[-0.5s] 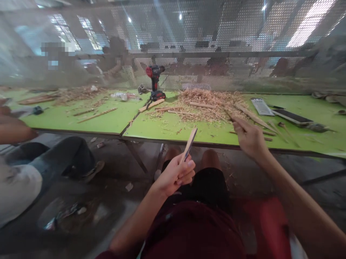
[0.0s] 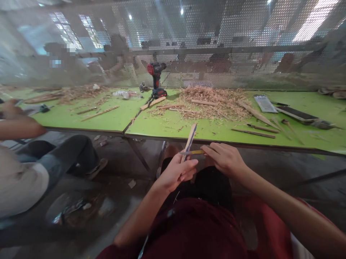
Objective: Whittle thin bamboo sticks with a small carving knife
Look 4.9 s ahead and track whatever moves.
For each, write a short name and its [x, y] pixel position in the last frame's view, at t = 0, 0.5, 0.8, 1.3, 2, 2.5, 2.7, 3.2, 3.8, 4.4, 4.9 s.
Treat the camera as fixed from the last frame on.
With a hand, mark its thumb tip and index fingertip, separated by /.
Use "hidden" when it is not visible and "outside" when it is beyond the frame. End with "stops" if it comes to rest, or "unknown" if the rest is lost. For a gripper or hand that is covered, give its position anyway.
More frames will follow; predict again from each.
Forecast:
flat bamboo stick with blue edge: [188, 144] [189, 145] [192, 147] [192, 148] [187, 153] [186, 149] [187, 150] [188, 150] [188, 162] [185, 153] [186, 154]
small yellow-handled carving knife: [197, 152] [225, 131] [199, 149] [202, 147] [249, 108] [195, 154] [198, 146] [201, 143] [247, 108] [189, 156] [197, 149]
left hand: [200, 160]/[187, 161] [202, 166]/[188, 164] [204, 172]/[190, 164] [206, 177]/[189, 164] [198, 178]/[183, 170] [198, 168]/[185, 166] [201, 170]/[186, 165] [201, 178]/[185, 166] [197, 189]/[179, 179] [195, 175]/[180, 173] [198, 181]/[182, 172]
right hand: [206, 154]/[198, 151] [223, 135]/[217, 133] [208, 152]/[201, 150] [213, 146]/[209, 144] [250, 111]/[247, 110] [205, 157]/[200, 153] [208, 149]/[204, 146] [212, 143]/[209, 142] [244, 112]/[248, 117] [204, 159]/[195, 153] [206, 149]/[200, 149]

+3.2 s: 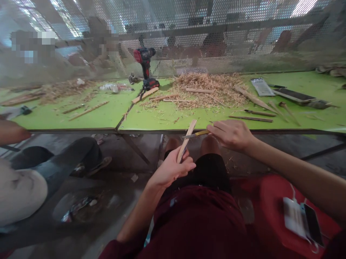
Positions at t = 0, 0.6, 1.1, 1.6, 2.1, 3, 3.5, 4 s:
flat bamboo stick with blue edge: [186, 141] [186, 154] [183, 145] [184, 145] [184, 155] [187, 147] [191, 155] [185, 146]
small yellow-handled carving knife: [200, 133] [245, 92] [188, 147] [195, 140] [195, 143] [195, 148] [239, 102] [195, 148]
left hand: [201, 168]/[184, 158] [197, 180]/[178, 171] [194, 166]/[179, 165] [198, 172]/[181, 164] [195, 185]/[178, 174] [202, 179]/[185, 166] [199, 190]/[182, 176] [203, 171]/[186, 165]
right hand: [210, 131]/[207, 131] [242, 97]/[246, 102] [203, 149]/[193, 143] [205, 139]/[199, 139] unknown

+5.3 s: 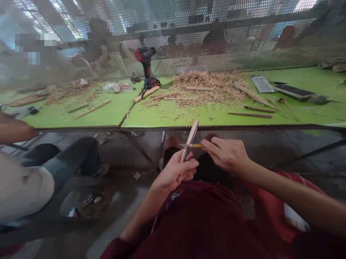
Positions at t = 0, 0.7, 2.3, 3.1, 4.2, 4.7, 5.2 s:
flat bamboo stick with blue edge: [189, 142] [191, 145] [173, 144] [184, 146] [175, 142] [184, 156] [197, 157]
small yellow-handled carving knife: [197, 145] [214, 116] [210, 153] [200, 153] [195, 154] [210, 141] [208, 127]
left hand: [203, 165]/[187, 160] [205, 175]/[187, 165] [178, 144]/[177, 150] [195, 150]/[194, 147] [185, 141]/[183, 147] [197, 160]/[188, 148] [199, 169]/[194, 173]
right hand: [204, 148]/[200, 144] [222, 119]/[220, 120] [202, 156]/[204, 160] [197, 161]/[196, 171] [188, 160]/[190, 163] [203, 146]/[203, 152] [202, 133]/[206, 138]

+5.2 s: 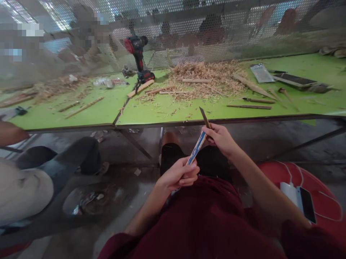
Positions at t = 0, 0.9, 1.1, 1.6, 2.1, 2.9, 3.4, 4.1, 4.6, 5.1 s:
flat bamboo stick with blue edge: [195, 152] [187, 139] [185, 134] [181, 129] [183, 140] [188, 134] [184, 133] [188, 136] [187, 136] [187, 139]
small yellow-handled carving knife: [206, 121] [192, 145] [191, 141] [187, 132] [238, 81] [192, 149] [193, 133] [196, 139] [193, 143] [231, 92]
left hand: [197, 164]/[193, 168] [196, 148]/[189, 158] [193, 145]/[187, 155] [188, 140]/[181, 151] [191, 157]/[186, 166] [196, 152]/[188, 158] [199, 153]/[184, 154] [191, 154]/[187, 160] [196, 149]/[192, 157] [197, 162]/[185, 172]
right hand: [200, 127]/[204, 132] [201, 144]/[197, 141] [200, 138]/[195, 137] [197, 127]/[192, 129] [237, 78]/[236, 83] [201, 150]/[198, 145] [204, 131]/[197, 130] [205, 141]/[200, 136] [204, 143]/[199, 140] [227, 96]/[227, 100]

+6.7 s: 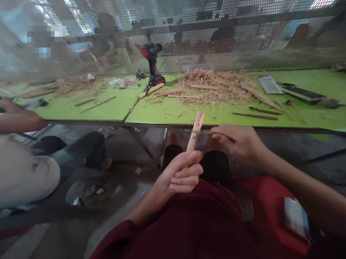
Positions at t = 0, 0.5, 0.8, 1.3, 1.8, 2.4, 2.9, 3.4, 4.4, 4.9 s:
flat bamboo stick with blue edge: [195, 135] [193, 136] [196, 148] [195, 142] [209, 165] [183, 134] [172, 153] [193, 163] [192, 144] [193, 148]
small yellow-handled carving knife: [208, 132] [197, 146] [221, 105] [202, 136] [227, 112] [219, 139] [203, 149] [210, 127] [198, 147] [244, 108]
left hand: [195, 154]/[188, 163] [200, 154]/[193, 163] [200, 171]/[188, 179] [198, 164]/[190, 173] [208, 192]/[197, 196] [188, 143]/[190, 155] [190, 154]/[196, 149] [194, 157]/[200, 169] [199, 150]/[194, 159] [198, 159]/[191, 171]
right hand: [214, 134]/[209, 133] [204, 146]/[204, 142] [226, 105]/[220, 108] [210, 143]/[205, 137] [232, 116]/[228, 118] [210, 145]/[205, 148] [196, 151]/[196, 160] [203, 137]/[206, 141] [204, 148]/[200, 145] [240, 110]/[231, 111]

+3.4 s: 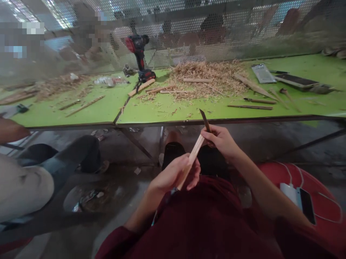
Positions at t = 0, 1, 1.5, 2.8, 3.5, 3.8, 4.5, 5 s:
flat bamboo stick with blue edge: [191, 161] [188, 141] [190, 146] [175, 126] [176, 129] [180, 137] [189, 135] [189, 134]
small yellow-handled carving knife: [206, 122] [194, 144] [240, 99] [213, 135] [209, 136] [207, 135] [196, 137] [195, 137]
left hand: [191, 154]/[198, 166] [196, 148]/[191, 157] [195, 157]/[189, 169] [181, 139]/[176, 145] [183, 139]/[175, 147] [177, 131]/[182, 150] [189, 142]/[190, 159] [190, 141]/[190, 156]
right hand: [199, 133]/[202, 137] [201, 144]/[197, 141] [236, 102]/[227, 104] [213, 136]/[210, 140] [210, 139]/[207, 144] [208, 140]/[205, 145] [202, 142]/[197, 134] [202, 138]/[199, 134]

